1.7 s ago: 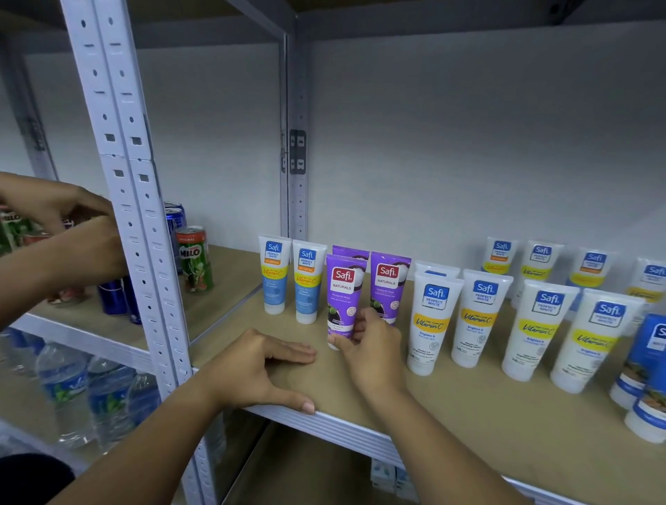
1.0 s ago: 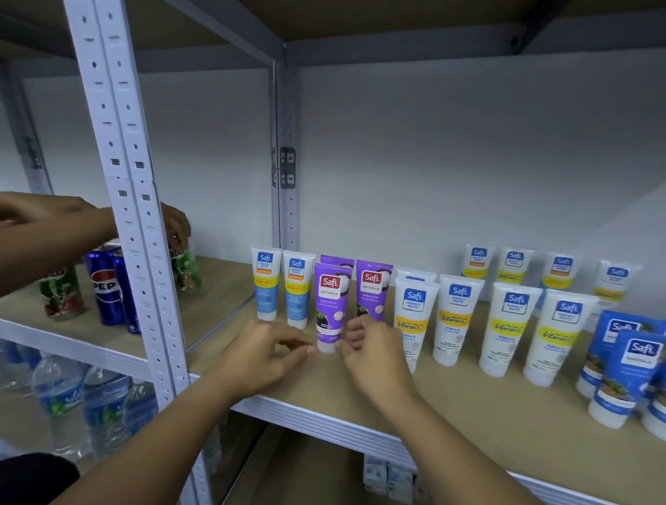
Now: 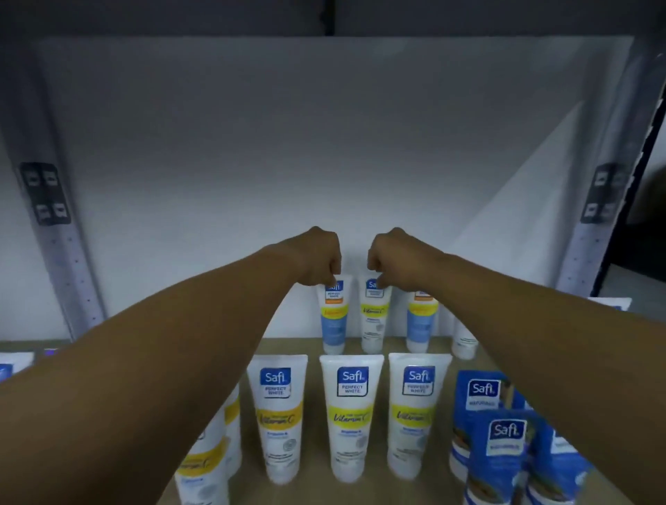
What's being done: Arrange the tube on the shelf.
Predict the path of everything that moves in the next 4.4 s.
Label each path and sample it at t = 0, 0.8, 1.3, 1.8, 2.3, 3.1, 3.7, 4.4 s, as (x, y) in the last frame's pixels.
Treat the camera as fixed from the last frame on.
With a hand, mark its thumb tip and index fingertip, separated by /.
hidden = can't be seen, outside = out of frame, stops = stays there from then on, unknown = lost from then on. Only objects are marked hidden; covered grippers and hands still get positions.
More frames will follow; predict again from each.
blue and white Safi tube: (334, 312) (318, 234) outside outside outside (280, 503) stops
white Safi tube with yellow band: (375, 311) (387, 238) outside outside outside (362, 468) (352, 453) (353, 454)
left hand: (335, 282)/(335, 268) (309, 165)/(317, 156) (293, 373)/(310, 357) (290, 492)/(308, 487) outside outside outside outside
right hand: (376, 288)/(372, 266) (401, 172)/(384, 160) (451, 397)/(425, 382) outside/(404, 489) outside outside/(364, 480) outside/(355, 472) outside/(358, 478)

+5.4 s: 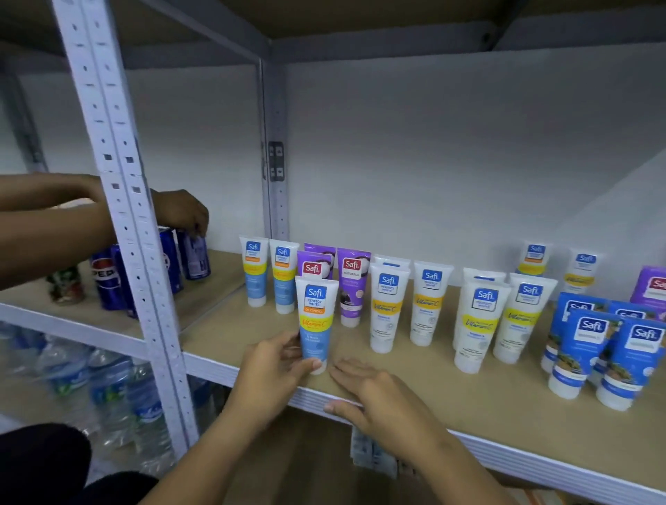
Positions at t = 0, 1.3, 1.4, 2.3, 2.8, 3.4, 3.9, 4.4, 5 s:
blue and white Safi tube: (315, 323) (246, 279) stops
blue and white Safi tube: (532, 264) (532, 264) (532, 264) (532, 264) (532, 264) (532, 264) (536, 268) (566, 216) (557, 294)
white Safi tube with orange-yellow band: (580, 276) (580, 276) (580, 276) (580, 276) (580, 276) (580, 276) (578, 281) (617, 229) (627, 305)
left hand: (320, 364)/(315, 336) (248, 308)/(247, 293) (248, 308)/(245, 292) (246, 308)/(242, 295) (281, 302)/(277, 301) (516, 214)/(512, 202) (539, 246)/(543, 237) (560, 181)/(569, 175) (542, 236)/(559, 226)
right hand: (322, 398)/(323, 358) (264, 381)/(265, 342) (265, 379)/(266, 341) (266, 381)/(266, 341) (308, 345)/(308, 338) (572, 231)/(563, 218) (589, 260)/(584, 248) (632, 196)/(625, 184) (649, 250)/(635, 233)

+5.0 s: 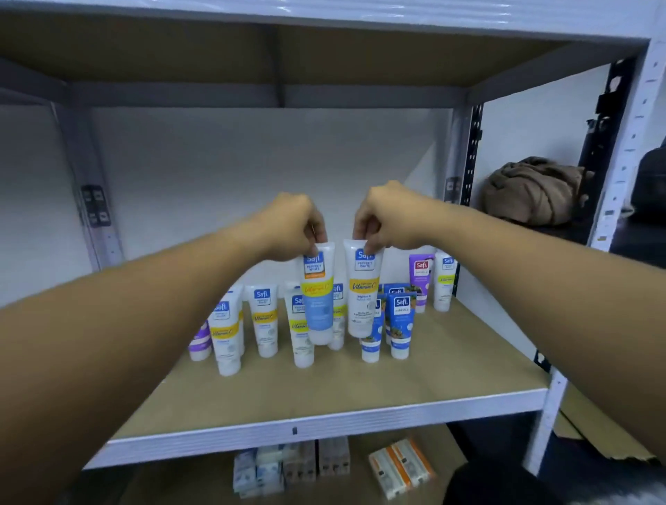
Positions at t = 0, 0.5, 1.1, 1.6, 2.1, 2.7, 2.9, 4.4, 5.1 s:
blue and white Safi tube: (317, 292) (295, 358) (296, 357) (277, 357) (213, 354) (206, 354) (205, 354) (158, 361) (92, 352)
white Safi tube with orange-yellow band: (363, 288) (343, 358) (344, 358) (325, 356) (271, 346) (262, 334) (262, 333) stops
left hand: (311, 251)/(321, 242) (292, 315)/(302, 310) (312, 380)/(295, 351) (291, 388)/(281, 362) (226, 390)/(210, 362) (219, 389)/(203, 362) (219, 388)/(204, 363) (175, 391)/(161, 369) (107, 378)/(102, 363)
right hand: (367, 250)/(360, 240) (346, 319)/(337, 308) (339, 393)/(345, 359) (321, 393)/(325, 366) (269, 380)/(273, 355) (261, 364)/(261, 346) (260, 362)/(261, 344) (172, 419)/(183, 405) (128, 438)/(149, 408)

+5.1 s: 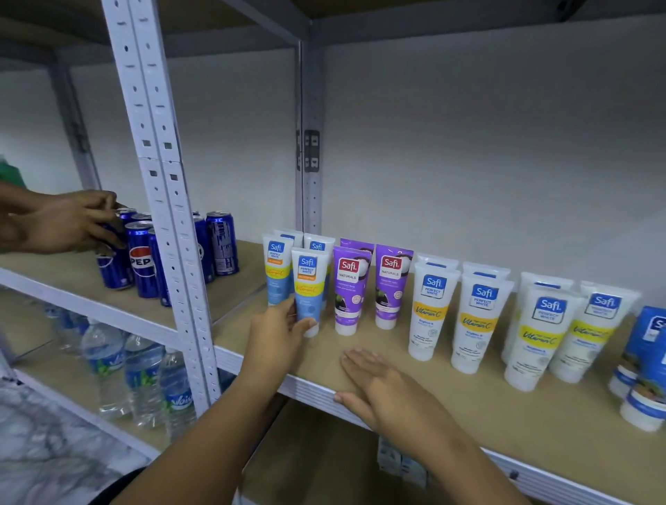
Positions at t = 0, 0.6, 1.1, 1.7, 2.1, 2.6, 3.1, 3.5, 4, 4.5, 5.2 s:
purple Safi Naturals tube: outside outside outside outside outside outside outside outside (583, 355) (549, 389) (532, 378)
white Safi tube with yellow band: outside outside outside outside outside outside outside outside outside (643, 416) (617, 401)
left hand: (312, 318)/(309, 302) (310, 307)/(308, 291) (311, 308)/(310, 293) (388, 283)/(387, 273) outside outside outside outside (575, 293)/(576, 283) (548, 332)/(549, 324) (540, 434)/(532, 391)
right hand: (334, 390)/(344, 363) (340, 375)/(343, 376) (340, 377)/(343, 379) (438, 334)/(438, 332) outside outside outside outside outside (645, 353)/(626, 339) (575, 436)/(611, 413)

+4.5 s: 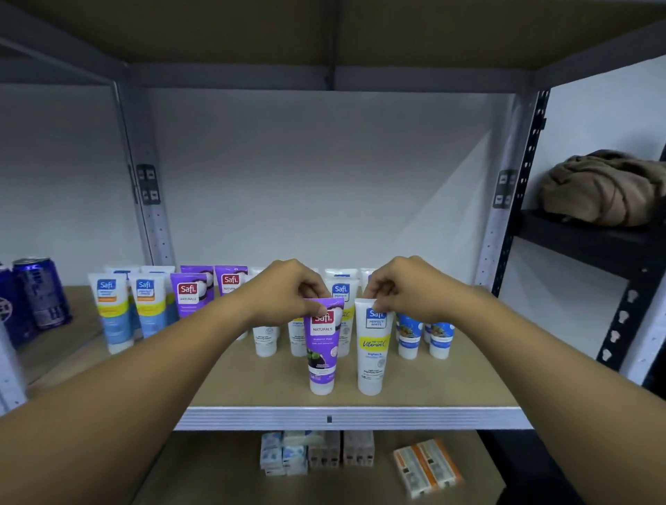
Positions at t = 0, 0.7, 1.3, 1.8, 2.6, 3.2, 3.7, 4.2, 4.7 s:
purple Safi Naturals tube: (323, 346) (322, 344) (323, 339) (323, 339) (323, 338) (240, 339) (225, 327) (229, 315) (229, 314)
white Safi tube with yellow band: (373, 346) (373, 343) (380, 321) (378, 317) stops
left hand: (326, 308)/(327, 302) (333, 381)/(324, 352) (331, 376)/(322, 347) (330, 375)/(321, 345) (330, 375)/(316, 344) (247, 373)/(235, 348) (231, 359)/(222, 338) (232, 344)/(230, 327) (233, 341)/(231, 323)
right hand: (376, 307)/(368, 301) (358, 375)/(376, 352) (367, 348)/(381, 334) (367, 342)/(380, 328) (369, 357)/(383, 344) (248, 412)/(259, 387) (242, 413)/(239, 373) (238, 408)/(241, 380) (241, 406)/(244, 381)

